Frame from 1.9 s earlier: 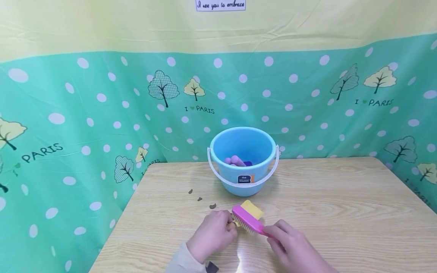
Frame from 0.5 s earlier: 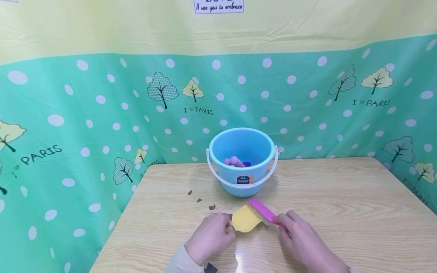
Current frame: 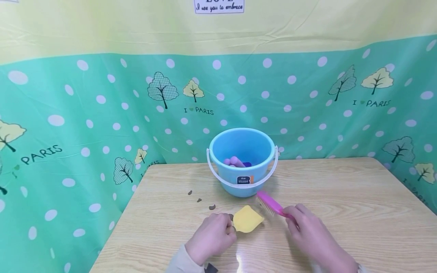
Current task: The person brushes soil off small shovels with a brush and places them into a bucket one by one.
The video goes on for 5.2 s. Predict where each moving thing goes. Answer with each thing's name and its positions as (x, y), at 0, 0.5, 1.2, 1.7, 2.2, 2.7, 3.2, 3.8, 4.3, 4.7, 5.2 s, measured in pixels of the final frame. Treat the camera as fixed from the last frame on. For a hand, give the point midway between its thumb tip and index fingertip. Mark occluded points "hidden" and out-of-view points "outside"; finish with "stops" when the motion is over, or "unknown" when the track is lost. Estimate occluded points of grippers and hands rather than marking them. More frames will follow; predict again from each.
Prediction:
pink brush: (277, 208) (262, 219) (268, 218) (275, 213) (281, 207) (283, 204) (283, 204) (281, 205) (270, 211) (261, 217) (265, 217)
left hand: (226, 236) (229, 236) (230, 236) (230, 237) (232, 238) (235, 235) (237, 232) (235, 237) (233, 234) (235, 231) (237, 228)
right hand: (284, 220) (271, 233) (275, 232) (281, 225) (289, 219) (291, 217) (291, 217) (289, 218) (280, 225) (271, 233) (274, 232)

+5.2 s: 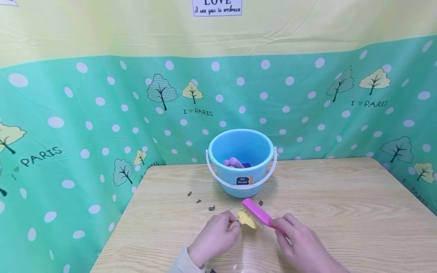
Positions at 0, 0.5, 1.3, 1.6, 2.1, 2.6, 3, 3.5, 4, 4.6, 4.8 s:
small yellow shovel with wooden handle: (244, 220) (246, 220) (242, 222) (243, 222) (247, 221) (249, 218) (248, 218) (249, 215) (251, 212) (252, 202) (250, 199)
pink brush: (264, 217) (270, 214) (259, 217) (259, 220) (266, 215) (272, 213) (279, 211) (285, 204) (288, 200) (293, 196) (293, 194)
left hand: (236, 229) (235, 230) (235, 230) (235, 231) (237, 232) (238, 230) (237, 229) (238, 225) (239, 223) (240, 218) (239, 214)
right hand: (273, 233) (276, 228) (269, 234) (268, 236) (274, 231) (279, 226) (288, 220) (295, 217) (298, 211) (305, 207) (307, 207)

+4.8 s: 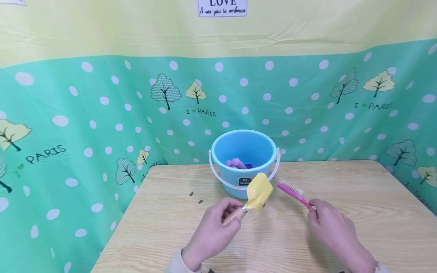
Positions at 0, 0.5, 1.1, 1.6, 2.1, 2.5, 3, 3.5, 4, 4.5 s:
small yellow shovel with wooden handle: (253, 199) (250, 174) (246, 153) (249, 153) (251, 155) (253, 158) (254, 162) (251, 164) (248, 165) (248, 165)
pink brush: (296, 196) (305, 195) (309, 196) (310, 198) (310, 202) (310, 204) stops
left hand: (242, 214) (236, 189) (233, 165) (238, 159) (241, 159) (243, 161) (245, 163) (249, 163) (243, 156) (235, 160)
right hand: (310, 208) (317, 208) (322, 209) (322, 214) (320, 218) (320, 222) stops

